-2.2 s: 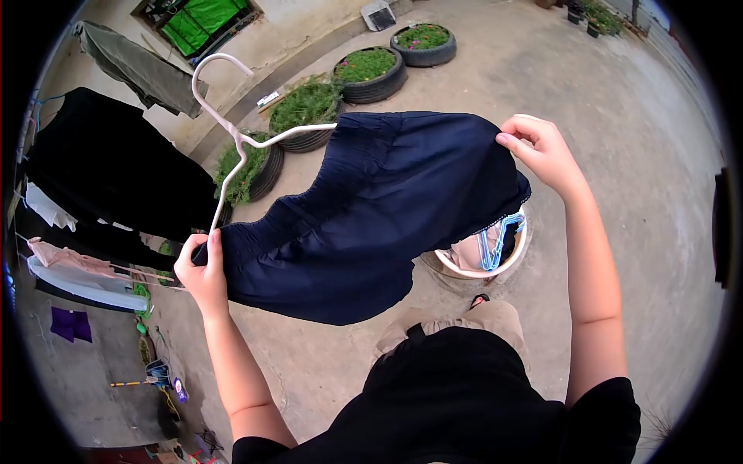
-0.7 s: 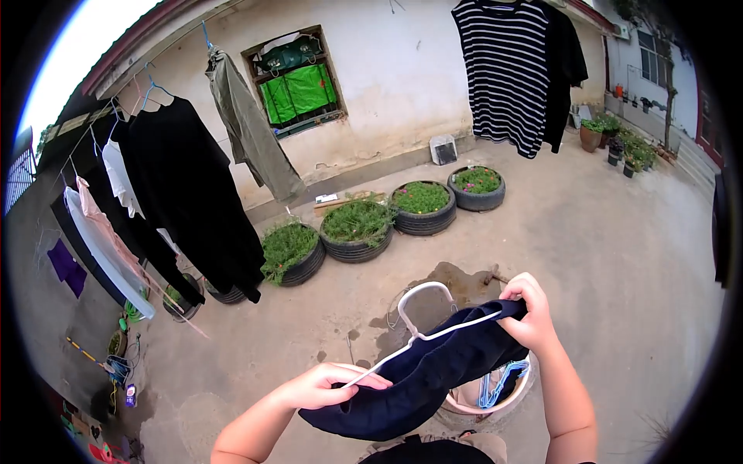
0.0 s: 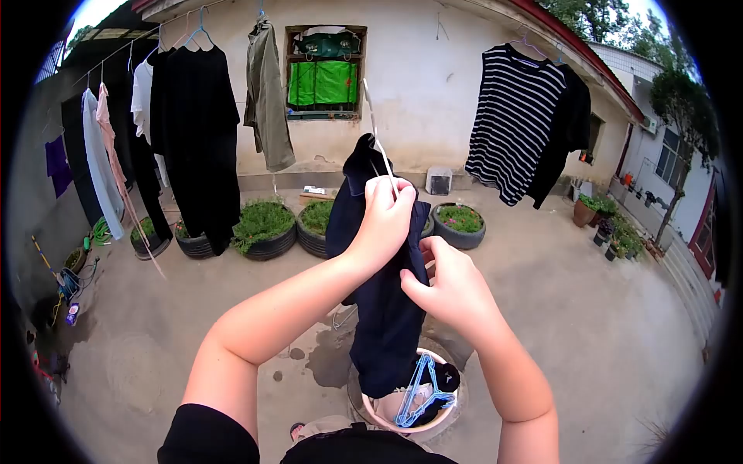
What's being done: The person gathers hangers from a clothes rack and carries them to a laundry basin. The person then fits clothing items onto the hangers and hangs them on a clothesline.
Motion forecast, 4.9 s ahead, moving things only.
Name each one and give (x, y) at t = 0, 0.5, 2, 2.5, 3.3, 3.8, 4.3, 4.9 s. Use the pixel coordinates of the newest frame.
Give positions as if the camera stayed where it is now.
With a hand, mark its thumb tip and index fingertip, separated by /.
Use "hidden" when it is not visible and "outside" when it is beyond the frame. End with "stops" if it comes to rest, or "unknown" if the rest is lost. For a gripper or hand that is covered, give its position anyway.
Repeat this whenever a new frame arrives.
navy blue shorts: (381, 278) (417, 242) (319, 123) stops
white hanger: (382, 157) (388, 119) hidden hidden hidden hidden hidden hidden
black bra: hidden (377, 376) (377, 376) (377, 376) (384, 375) (391, 347) stops
left hand: (406, 191)/(406, 191) (428, 127)/(439, 141) (385, 192)/(393, 174) (383, 372)/(385, 369) (380, 367)/(381, 368) (382, 335)/(390, 342) (374, 321)/(386, 327) (378, 329)/(385, 335)
right hand: (408, 275)/(423, 255) (471, 181)/(458, 168) (403, 149)/(412, 132) (409, 394)/(417, 390) (393, 404)/(409, 398) (406, 401)/(410, 404) (417, 411)/(426, 412) (422, 413)/(426, 414)

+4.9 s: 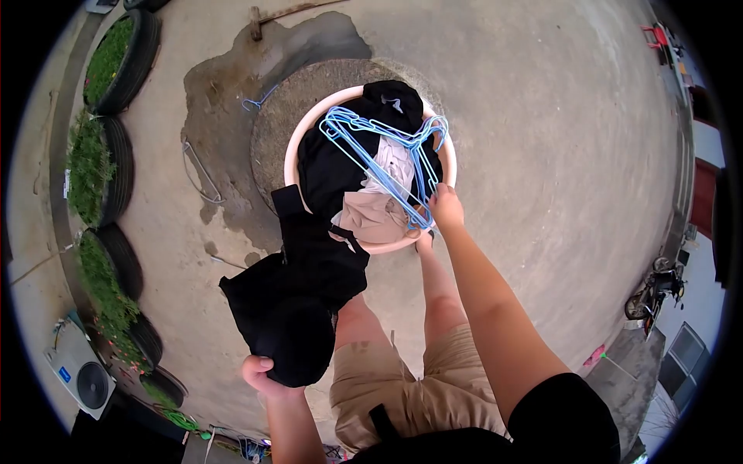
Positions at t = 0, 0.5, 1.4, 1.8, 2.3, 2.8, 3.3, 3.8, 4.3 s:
black bra: (296, 296) (297, 309) hidden hidden hidden hidden outside outside outside
light blue hanger: hidden (383, 181) (450, 266) (492, 395) hidden hidden hidden outside outside
right hand: (433, 196)/(437, 190) (423, 212)/(425, 203) (455, 308)/(460, 293) (514, 403)/(512, 391) unknown

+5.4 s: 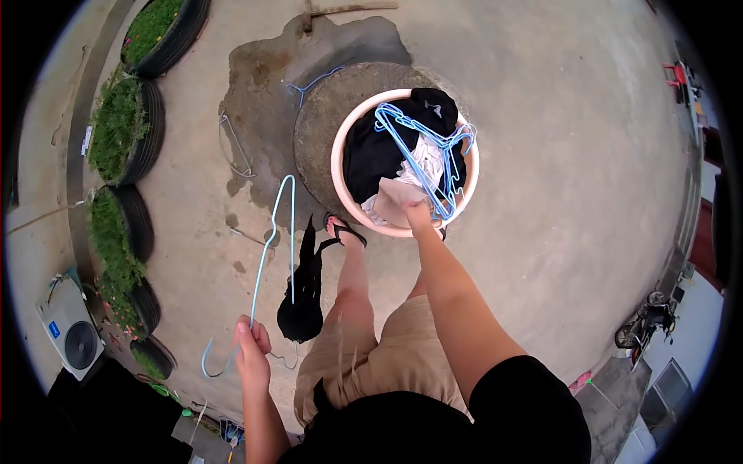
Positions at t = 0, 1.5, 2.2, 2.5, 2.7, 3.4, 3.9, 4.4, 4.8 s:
black bra: (302, 299) (292, 365) (361, 400) (349, 444) outside outside outside outside outside
light blue hanger: (269, 284) (271, 333) (325, 348) (280, 420) outside outside hidden outside outside
beige bra: (397, 202) (448, 258) (429, 406) (412, 416) (381, 430) (554, 364) (473, 440) (452, 393) (433, 391)
left hand: (239, 320)/(253, 340) (250, 352)/(270, 366) (345, 366)/(325, 379) (304, 419)/(286, 435) (324, 462)/outside outside unknown
right hand: (403, 207)/(404, 207) (448, 245)/(456, 238) outside (483, 438)/(489, 395) (452, 446)/(493, 408) (601, 360)/(611, 301) (545, 458)/(531, 418) (515, 386)/(476, 375) (463, 407)/(474, 381)

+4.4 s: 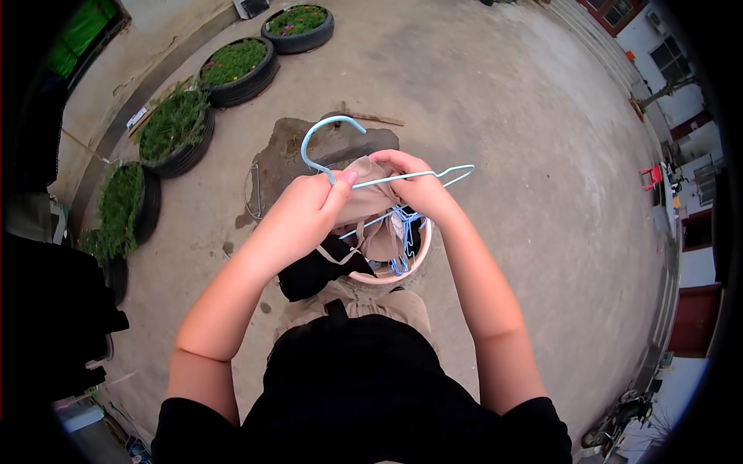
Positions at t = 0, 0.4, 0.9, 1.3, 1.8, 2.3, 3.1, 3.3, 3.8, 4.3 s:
black bra: (316, 269) (308, 266) (306, 270) (308, 265) (320, 271) (316, 270) (322, 279) (324, 275) (312, 264) (248, 261)
light blue hanger: (354, 195) (354, 193) (337, 191) (339, 189) (341, 185) (339, 186) (362, 201) (360, 203) (335, 196) (203, 146)
beige bra: (369, 203) (362, 221) (377, 192) (408, 203) (373, 209) (375, 215) (375, 229) (390, 222) (363, 178) (159, 86)
left hand: (352, 174)/(338, 206) (352, 174)/(335, 206) (327, 166)/(322, 198) (324, 164)/(319, 195) (320, 164)/(322, 194) (320, 167)/(320, 194) (350, 185)/(343, 215) (350, 184)/(340, 217) (343, 162)/(331, 189) (177, 85)/(188, 96)
right hand: (389, 181)/(374, 167) (374, 216)/(380, 209) (421, 222)/(422, 218) (482, 225)/(479, 238) (393, 250)/(401, 221) (431, 245)/(423, 239) (390, 223)/(404, 216) (422, 196)/(429, 196) (320, 289)/(307, 263) (288, 290)/(258, 270)

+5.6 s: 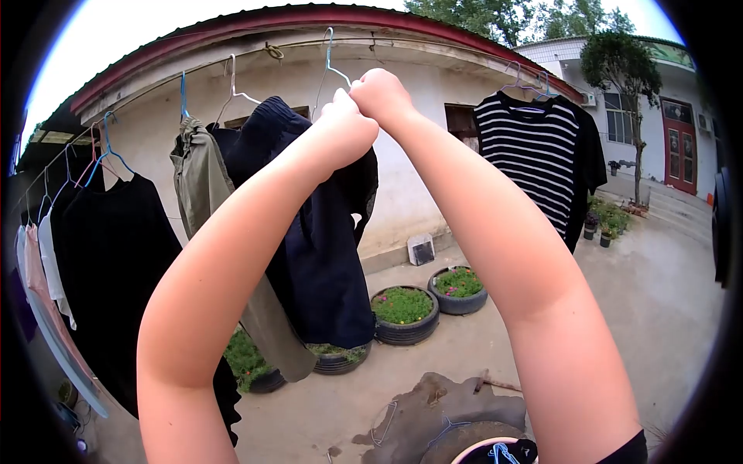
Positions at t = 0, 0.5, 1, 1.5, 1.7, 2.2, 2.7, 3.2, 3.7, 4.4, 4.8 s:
black bra: (352, 186) (427, 311) stops
light blue hanger: (334, 87) (442, 194) hidden hidden hidden hidden hidden hidden hidden hidden hidden
bunch of blue hangers: (503, 455) (503, 455) (503, 455) (503, 455) (517, 459) (516, 461) (518, 459) (517, 462) stops
left hand: (362, 129)/(338, 100) (486, 303)/(503, 252) outside outside outside (460, 450)/(469, 450) (447, 457)/(459, 457) (429, 458)/(445, 457) (442, 454)/(455, 452) outside/(486, 456) outside/(471, 462)
right hand: (358, 89)/(358, 99) (512, 242)/(506, 224) outside outside outside outside outside outside outside outside outside

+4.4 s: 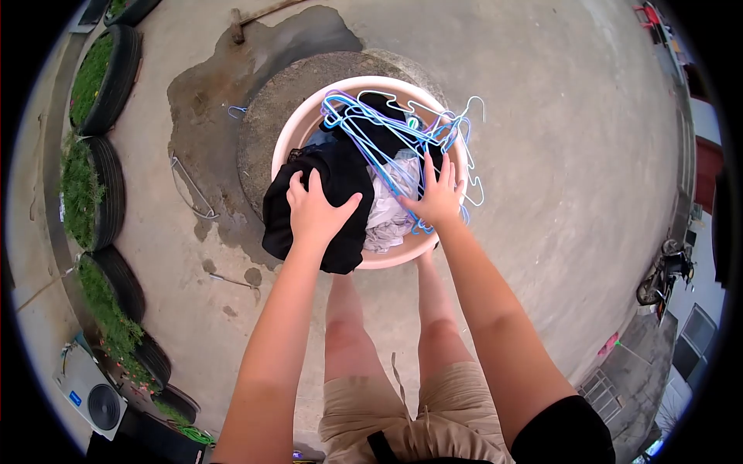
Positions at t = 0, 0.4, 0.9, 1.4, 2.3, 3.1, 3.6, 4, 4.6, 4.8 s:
black lace-trimmed garment: (319, 203) (324, 207) (322, 271) (257, 431) (173, 422) hidden outside (593, 450) hidden hidden
bunch of blue hangers: (397, 145) (396, 147) (392, 123) (430, 107) (395, 176) (421, 200) hidden hidden hidden hidden
left hand: (357, 199)/(311, 171) (308, 193)/(304, 183) (243, 294)/(245, 246) (154, 425)/(141, 371) (194, 429)/(197, 389) unknown
right hand: (405, 198)/(432, 152) (403, 203)/(424, 157) (417, 188)/(429, 173) (443, 186)/(453, 176) (403, 213)/(406, 206) (395, 250)/(404, 211) (660, 422)/(643, 400) unknown

